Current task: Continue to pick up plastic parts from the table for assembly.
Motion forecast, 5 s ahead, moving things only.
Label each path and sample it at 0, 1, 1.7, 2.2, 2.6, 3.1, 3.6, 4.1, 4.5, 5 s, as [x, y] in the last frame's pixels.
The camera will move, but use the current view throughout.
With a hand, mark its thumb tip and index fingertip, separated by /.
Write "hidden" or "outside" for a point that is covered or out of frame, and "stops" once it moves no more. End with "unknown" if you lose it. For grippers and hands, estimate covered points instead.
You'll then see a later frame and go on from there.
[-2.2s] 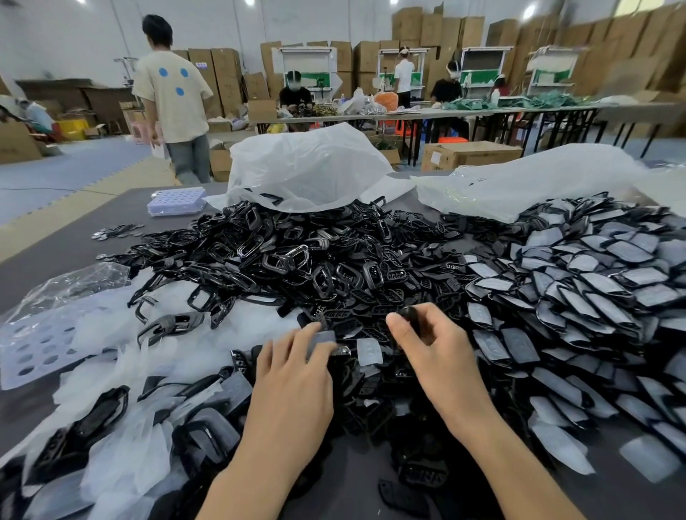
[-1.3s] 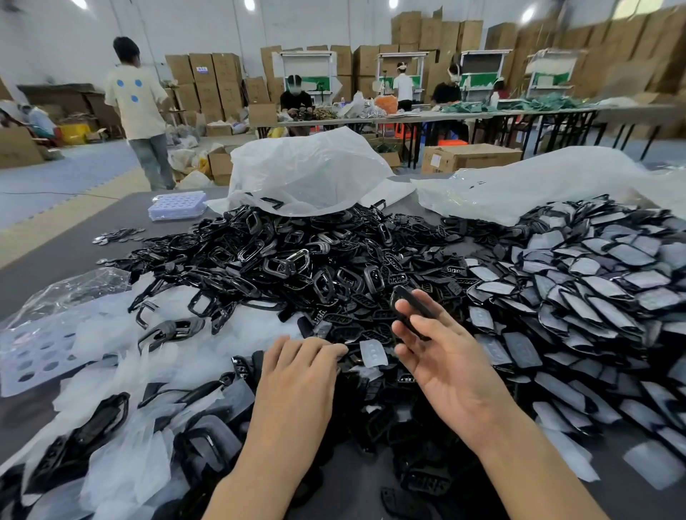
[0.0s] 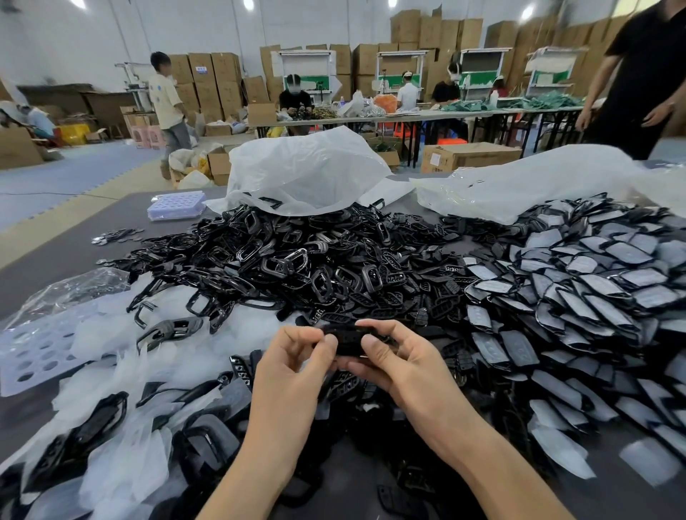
black plastic frame: [356, 339] [421, 313] [381, 320] [390, 314] [393, 321] [386, 324] [377, 332] [366, 345] [364, 339] [366, 345]
black plastic button insert: [347, 339] [413, 310] [378, 318] [386, 311] [386, 320] [380, 323] [370, 331] hidden hidden hidden
translucent plastic cover: [370, 353] [370, 353] [350, 343] [346, 352] [358, 354] [363, 349] [374, 362] [349, 346] [356, 339] [360, 346]
left hand: [331, 339]/[328, 339] [351, 359]/[358, 343] [348, 348]/[342, 335] [353, 347]/[358, 341] [352, 358]/[369, 335] [350, 349]/[364, 340] [356, 351]/[364, 343] [334, 338]/[335, 338] [339, 340]/[345, 332] [346, 347]/[357, 340]
right hand: [361, 336]/[352, 326] [424, 309]/[427, 302] [387, 324]/[383, 311] [396, 319]/[395, 309] [397, 320]/[399, 312] [391, 325]/[391, 315] [378, 332]/[380, 322] [355, 341]/[358, 335] [366, 333]/[366, 327] [365, 337]/[364, 329]

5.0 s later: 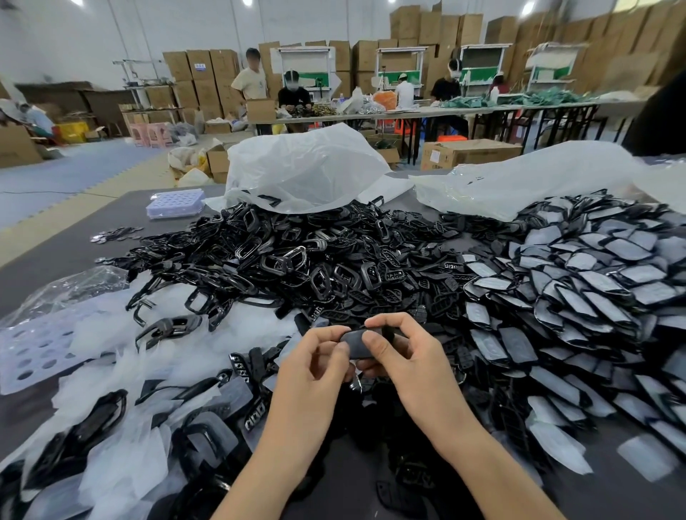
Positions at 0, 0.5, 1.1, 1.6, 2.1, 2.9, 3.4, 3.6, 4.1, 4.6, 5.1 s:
black plastic frame: [366, 342] [378, 343] [371, 344] [377, 349] [386, 339] [369, 339] [384, 344] [384, 345] [387, 361] [398, 343] [378, 350]
translucent plastic cover: [359, 343] [374, 343] [367, 344] [374, 349] [384, 339] [364, 340] [382, 344] [382, 345] [387, 363] [398, 343] [379, 351]
left hand: [345, 344]/[356, 337] [345, 346]/[366, 332] [349, 353]/[360, 342] [341, 350]/[367, 329] [349, 352]/[365, 328] [347, 343]/[356, 342] [356, 350]/[369, 338] [353, 350]/[370, 339] [367, 352]/[388, 340] [403, 405]/[432, 398] [371, 347]/[372, 330]
right hand: [364, 334]/[364, 326] [357, 342]/[366, 329] [359, 347]/[355, 332] [359, 349]/[359, 336] [365, 337]/[369, 322] [373, 329]/[362, 323] [358, 340]/[362, 334] [359, 341]/[361, 336] [370, 343]/[388, 348] [386, 322]/[408, 332] [367, 327]/[373, 335]

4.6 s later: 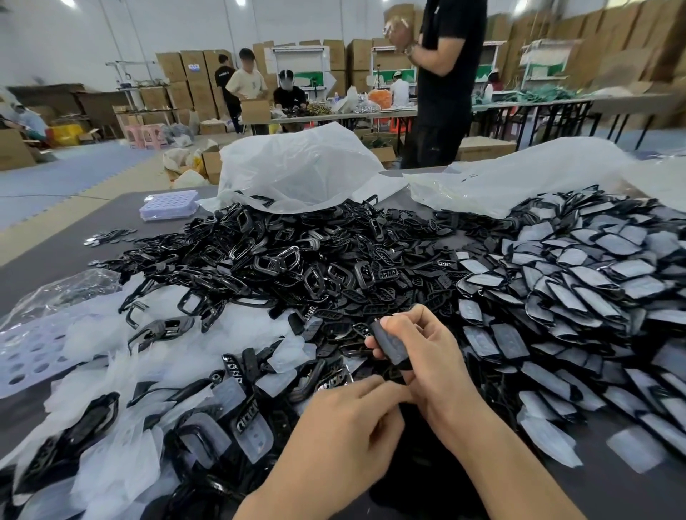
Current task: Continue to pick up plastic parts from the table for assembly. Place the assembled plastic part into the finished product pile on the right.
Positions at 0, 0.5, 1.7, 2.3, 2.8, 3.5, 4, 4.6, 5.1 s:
black plastic frame: [389, 341] [368, 348] hidden hidden hidden hidden hidden hidden hidden
translucent plastic cover: [389, 341] [368, 349] hidden hidden hidden hidden hidden hidden hidden
black plastic frame: hidden hidden hidden hidden [397, 319] [365, 329] [360, 338] [352, 336] [347, 347]
black plastic button insert: hidden hidden hidden hidden [337, 334] [339, 335] [345, 338] [348, 340] [346, 349]
left hand: [394, 403]/[422, 395] [360, 346]/[362, 329] [348, 353]/[352, 337] [341, 327]/[335, 309] [332, 337]/[326, 336] [330, 334]/[333, 326] [336, 342]/[337, 340] [331, 333]/[333, 328] [331, 339]/[337, 326]
right hand: [378, 321]/[399, 330] [358, 326]/[364, 334] [495, 261]/[527, 230] [377, 330]/[374, 330] [392, 313]/[394, 301] [370, 326]/[356, 330] [373, 313]/[341, 334] [362, 321]/[334, 326] [358, 328]/[328, 351]

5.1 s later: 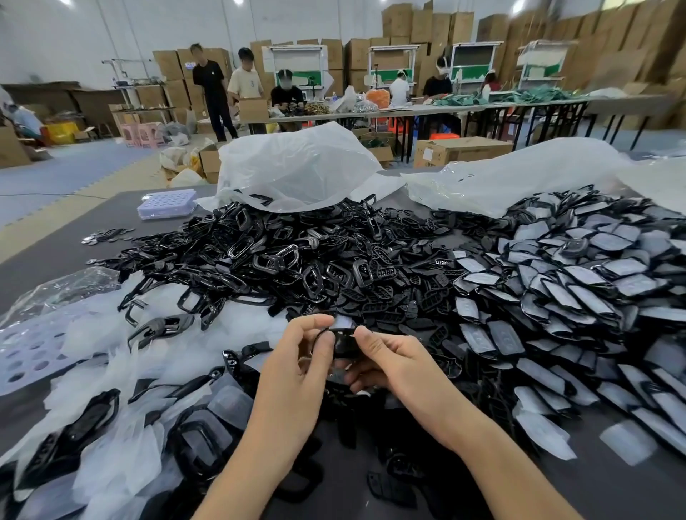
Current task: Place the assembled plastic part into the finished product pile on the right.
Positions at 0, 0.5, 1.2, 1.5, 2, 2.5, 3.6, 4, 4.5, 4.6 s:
black plastic frame: [346, 343] [349, 350] [395, 318] [407, 310] [406, 313] [364, 326] [384, 311] [381, 312] [365, 322] [354, 328]
black plastic button insert: [345, 345] [346, 350] [390, 316] [402, 308] [401, 311] [360, 324] [380, 306] [377, 308] [359, 321] [348, 325]
translucent plastic cover: [342, 323] [342, 323] [342, 323] [342, 323] [347, 327] [338, 342] [353, 339] [353, 339] [357, 348] [350, 349]
left hand: [331, 335]/[337, 322] [335, 344]/[345, 336] [363, 375]/[369, 366] [336, 351]/[341, 339] [348, 324]/[337, 342] [335, 331]/[342, 347] [309, 350]/[333, 335] [350, 355]/[348, 343] [344, 342]/[350, 333] [335, 337]/[339, 331]
right hand: [357, 324]/[328, 347] [356, 325]/[331, 356] [395, 313]/[394, 309] [406, 308]/[406, 306] [404, 310]/[404, 305] [369, 322]/[360, 319] [388, 309]/[381, 304] [389, 311]/[378, 303] [368, 324]/[366, 317] [357, 329]/[354, 324]

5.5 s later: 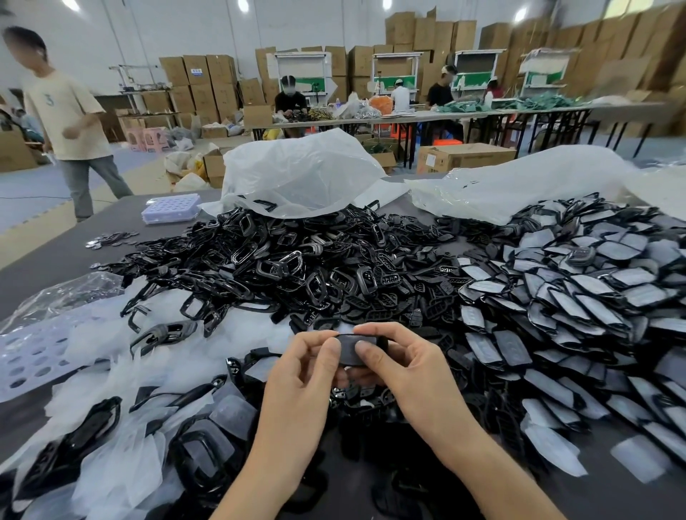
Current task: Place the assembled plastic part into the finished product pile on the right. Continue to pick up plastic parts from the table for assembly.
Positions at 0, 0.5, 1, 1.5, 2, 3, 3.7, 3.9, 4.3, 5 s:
black plastic frame: [361, 348] [369, 351] [367, 352] [374, 356] [382, 363] [360, 360] hidden hidden hidden hidden
translucent plastic cover: [355, 350] [363, 351] [361, 353] [369, 357] [381, 365] [357, 360] hidden hidden hidden hidden
left hand: [338, 343]/[345, 339] [336, 354]/[354, 342] [344, 355]/[356, 353] [350, 359]/[370, 351] [361, 364]/[380, 339] [336, 348]/[346, 349] [344, 359]/[355, 344] [330, 338]/[317, 325] [323, 336]/[320, 334] [296, 313]/[301, 315]
right hand: [358, 345]/[352, 332] [358, 351]/[356, 336] [365, 346]/[354, 333] [359, 345]/[352, 340] [366, 344]/[385, 353] [365, 361]/[353, 344] [467, 300]/[471, 272] [393, 322]/[384, 297] [384, 342]/[368, 320] [338, 361]/[341, 357]

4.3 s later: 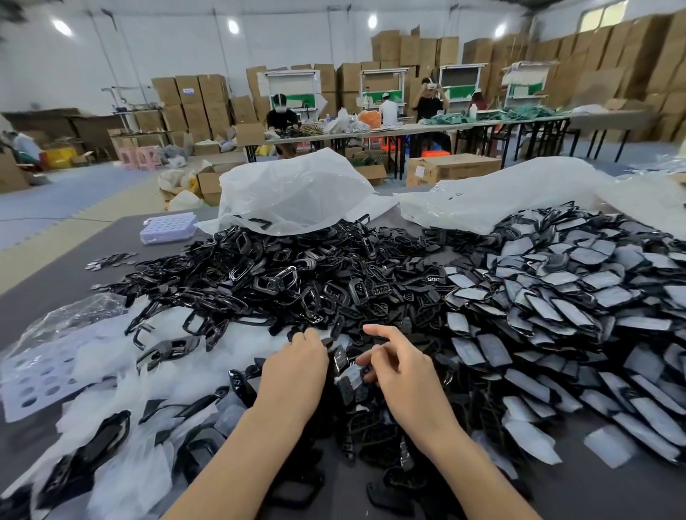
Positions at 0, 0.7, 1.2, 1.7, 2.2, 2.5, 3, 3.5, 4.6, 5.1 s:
black plastic frame: hidden [329, 373] [385, 351] [402, 367] [385, 385] [343, 357] [347, 359] [349, 358] [347, 340] [366, 335]
black plastic button insert: hidden [282, 347] [313, 334] [334, 339] [369, 384] [339, 355] [343, 359] [345, 359] [344, 338] [363, 333]
left hand: [318, 346]/[315, 344] [292, 325]/[297, 326] [300, 337]/[315, 337] [325, 334]/[334, 333] [370, 376]/[380, 379] [332, 351]/[338, 348] [332, 354]/[337, 337] [328, 357]/[335, 348] [320, 355]/[324, 342] [325, 365]/[341, 344]
right hand: [375, 349]/[359, 329] [332, 368]/[335, 364] [390, 327]/[371, 319] [380, 338]/[365, 334] [375, 329]/[357, 378] [344, 348]/[320, 359] [356, 338]/[333, 336] [345, 355]/[338, 347] [357, 338]/[347, 334] [368, 336]/[359, 329]

